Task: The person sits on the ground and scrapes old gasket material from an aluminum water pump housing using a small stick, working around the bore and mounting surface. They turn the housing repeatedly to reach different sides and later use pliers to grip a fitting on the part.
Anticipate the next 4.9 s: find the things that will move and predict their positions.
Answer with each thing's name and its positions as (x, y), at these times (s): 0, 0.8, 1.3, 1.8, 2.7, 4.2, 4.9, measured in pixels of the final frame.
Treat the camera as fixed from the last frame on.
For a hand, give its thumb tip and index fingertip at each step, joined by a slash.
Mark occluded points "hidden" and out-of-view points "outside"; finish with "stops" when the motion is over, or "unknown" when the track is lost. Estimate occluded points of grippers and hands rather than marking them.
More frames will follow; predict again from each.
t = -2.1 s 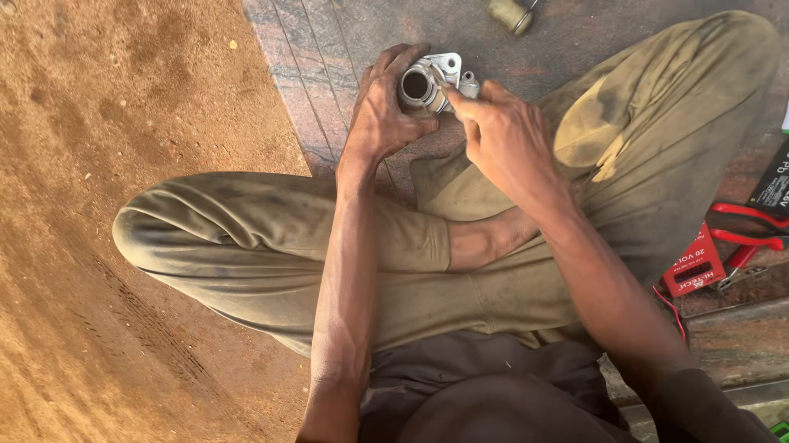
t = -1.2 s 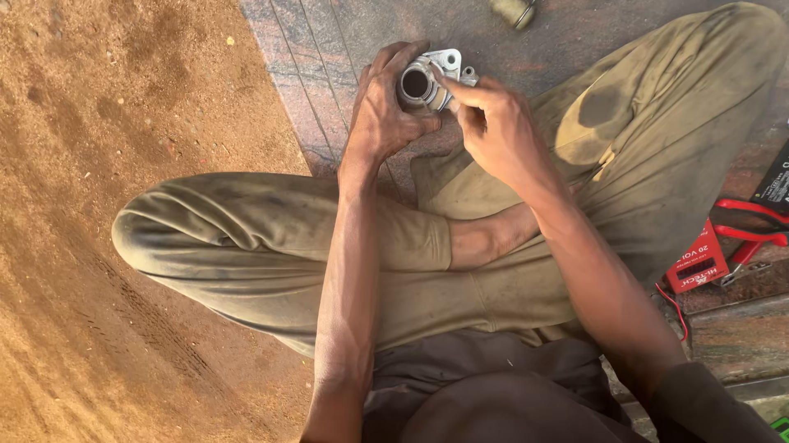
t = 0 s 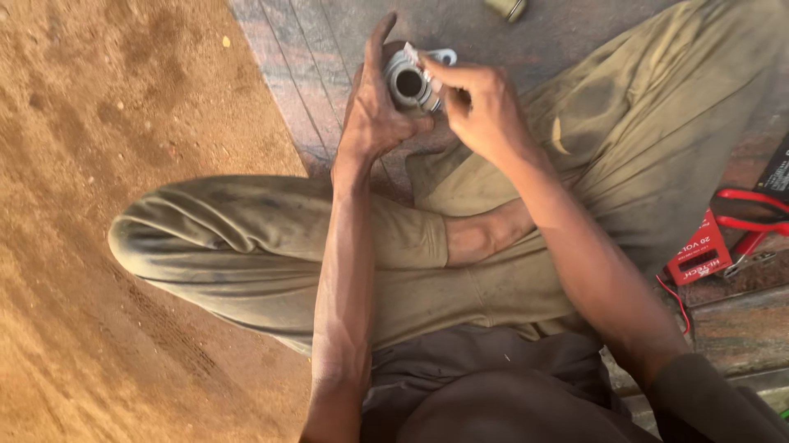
silver aluminum housing with round bore: (417, 81) (423, 78) (422, 77) (426, 75) (421, 71) (412, 85) (414, 100)
thin red and white scraper blade: (422, 68) (433, 89) (438, 125) (437, 116) (444, 117) (448, 112) (436, 108)
left hand: (431, 118)/(387, 9) (437, 117)/(397, 33) (434, 119)/(395, 43) (427, 125)/(399, 39) (443, 113)/(390, 45) (431, 146)/(410, 40) (443, 129)/(399, 51)
right hand: (446, 88)/(423, 56) (447, 108)/(436, 73) (439, 128)/(429, 91) (438, 102)/(437, 70) (453, 127)/(458, 82) (461, 139)/(451, 110) (455, 144)/(447, 130)

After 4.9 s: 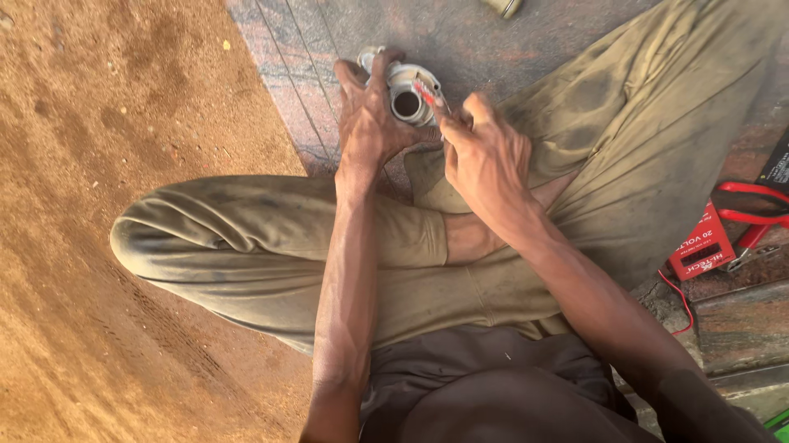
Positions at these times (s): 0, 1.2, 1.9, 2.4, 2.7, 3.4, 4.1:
silver aluminum housing with round bore: (411, 96) (413, 98) (417, 87) (419, 76) (420, 75) (420, 70) (426, 78)
thin red and white scraper blade: (433, 103) (454, 107) (437, 104) (443, 97) (445, 89) (453, 128) (465, 123)
left hand: (440, 125)/(395, 48) (432, 153)/(404, 41) (427, 122)/(385, 61) (433, 104)/(382, 45) (434, 104)/(381, 57) (452, 115)/(378, 53) (444, 133)/(392, 70)
right hand: (452, 139)/(443, 125) (462, 123)/(461, 89) (440, 125)/(434, 83) (443, 112)/(437, 75) (448, 111)/(444, 77) (451, 128)/(444, 93) (478, 141)/(472, 117)

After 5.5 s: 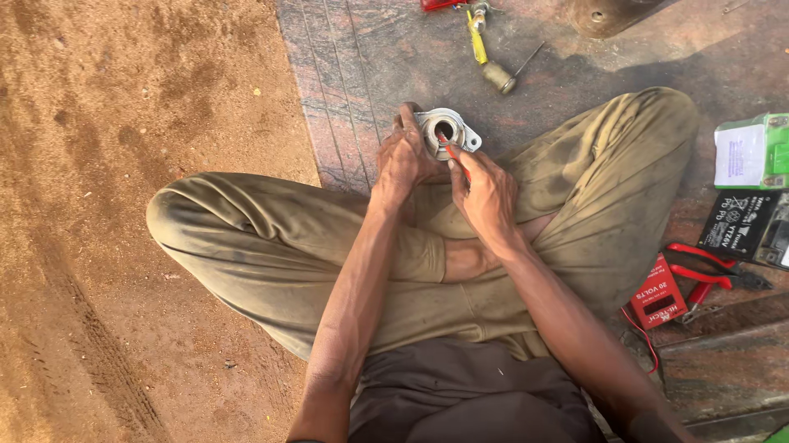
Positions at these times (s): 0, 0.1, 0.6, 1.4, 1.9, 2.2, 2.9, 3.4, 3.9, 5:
thin red and white scraper blade: (455, 156) (455, 157) (445, 139) (460, 162) (467, 171) (477, 160) (476, 171) (475, 168) (459, 179) (478, 157)
left hand: (456, 158)/(416, 108) (455, 162)/(416, 107) (451, 164)/(425, 104) (467, 163)/(420, 105) (464, 162)/(419, 115) (468, 168)/(420, 112) (471, 168)/(423, 115) (465, 176)/(450, 92) (462, 156)/(450, 93) (459, 169)/(448, 96)
right hand: (453, 165)/(454, 151) (451, 163)/(455, 148) (461, 155)/(462, 153) (474, 197)/(472, 180) (482, 202)/(480, 183) (487, 172)/(487, 156) (501, 203)/(489, 194) (485, 193)/(492, 168) (452, 183)/(465, 150) (472, 165)/(474, 131)

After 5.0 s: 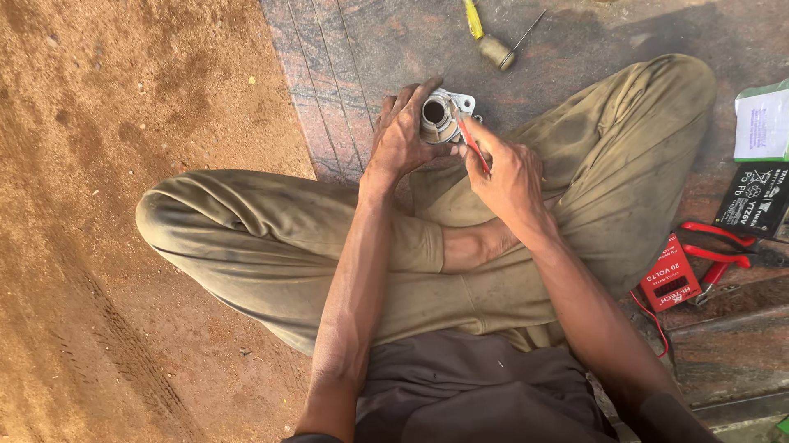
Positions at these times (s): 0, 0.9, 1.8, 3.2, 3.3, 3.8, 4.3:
thin red and white scraper blade: (471, 141) (452, 110) (455, 133) (441, 113) (442, 113) (436, 119) (437, 103)
left hand: (454, 155)/(438, 77) (450, 150)/(425, 70) (447, 147)/(424, 72) (442, 140)/(427, 75) (446, 135)/(427, 72) (442, 145)/(429, 75) (437, 146)/(422, 74)
right hand: (466, 150)/(466, 114) (461, 127)/(452, 99) (458, 144)/(448, 119) (454, 134)/(443, 107) (456, 135)/(447, 108) (448, 137)/(437, 120) (450, 123)/(441, 96)

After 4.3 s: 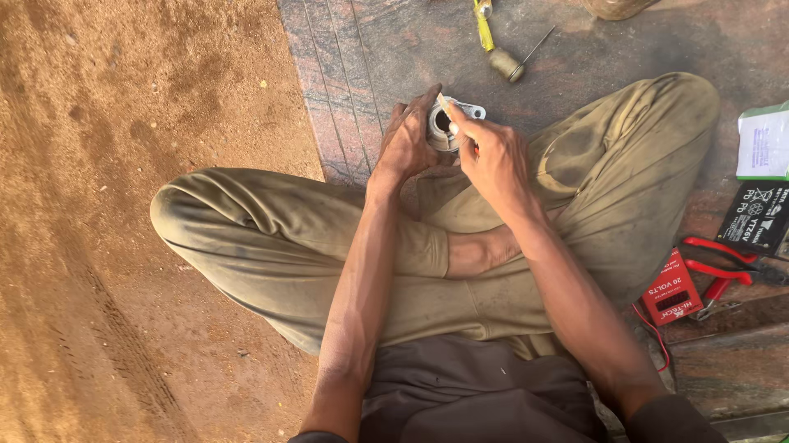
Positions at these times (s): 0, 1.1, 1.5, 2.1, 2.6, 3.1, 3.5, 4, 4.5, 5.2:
silver aluminum housing with round bore: (448, 124) (449, 124) (448, 123) (452, 122) (453, 121) (455, 124) (452, 114) (453, 120) (455, 131) (456, 143)
thin red and white scraper blade: (446, 111) (440, 109) (437, 113) (431, 111) (432, 111) (472, 108) (479, 120) (447, 106) (444, 117) (448, 122)
left hand: (444, 153)/(432, 83) (446, 157)/(433, 90) (445, 150)/(437, 88) (443, 139)/(440, 86) (437, 153)/(435, 92) (447, 156)/(441, 96) (468, 155)/(423, 63) (463, 158)/(432, 78) (452, 173)/(440, 87) (446, 180)/(459, 106)
right hand: (458, 131)/(450, 105) (446, 126)/(437, 98) (447, 126)/(437, 100) (446, 126)/(434, 106) (448, 134)/(429, 101) (474, 118)/(469, 97) (475, 109)/(461, 87) (468, 119)/(447, 101) (469, 124)/(450, 109) (471, 129)/(451, 114)

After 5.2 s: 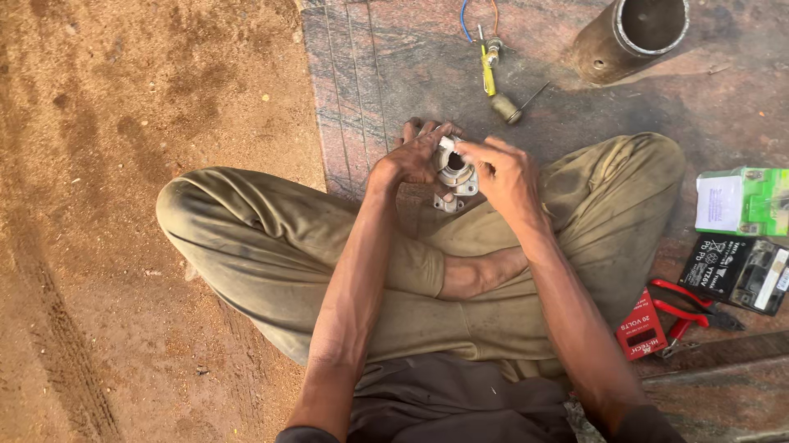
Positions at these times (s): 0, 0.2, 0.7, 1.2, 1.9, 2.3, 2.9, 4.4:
silver aluminum housing with round bore: (455, 170) (453, 170) (454, 169) (454, 166) (454, 169) (461, 148) (429, 139) (422, 145)
thin red and white scraper blade: (455, 148) (451, 152) (471, 155) (482, 152) (492, 147) (519, 142) (460, 158) (446, 163)
left hand: (443, 203)/(460, 137) (440, 203)/(460, 138) (442, 204)/(461, 131) (443, 200)/(460, 129) (443, 203)/(458, 132) (465, 172)/(461, 96) (444, 114)/(443, 98) (448, 117)/(447, 105)
right hand: (475, 156)/(459, 140) (469, 160)/(457, 146) (466, 156)/(462, 145) (473, 151)/(468, 140) (488, 143)/(484, 132) (514, 143)/(518, 128) (480, 170)/(475, 162) (464, 168)/(450, 151)

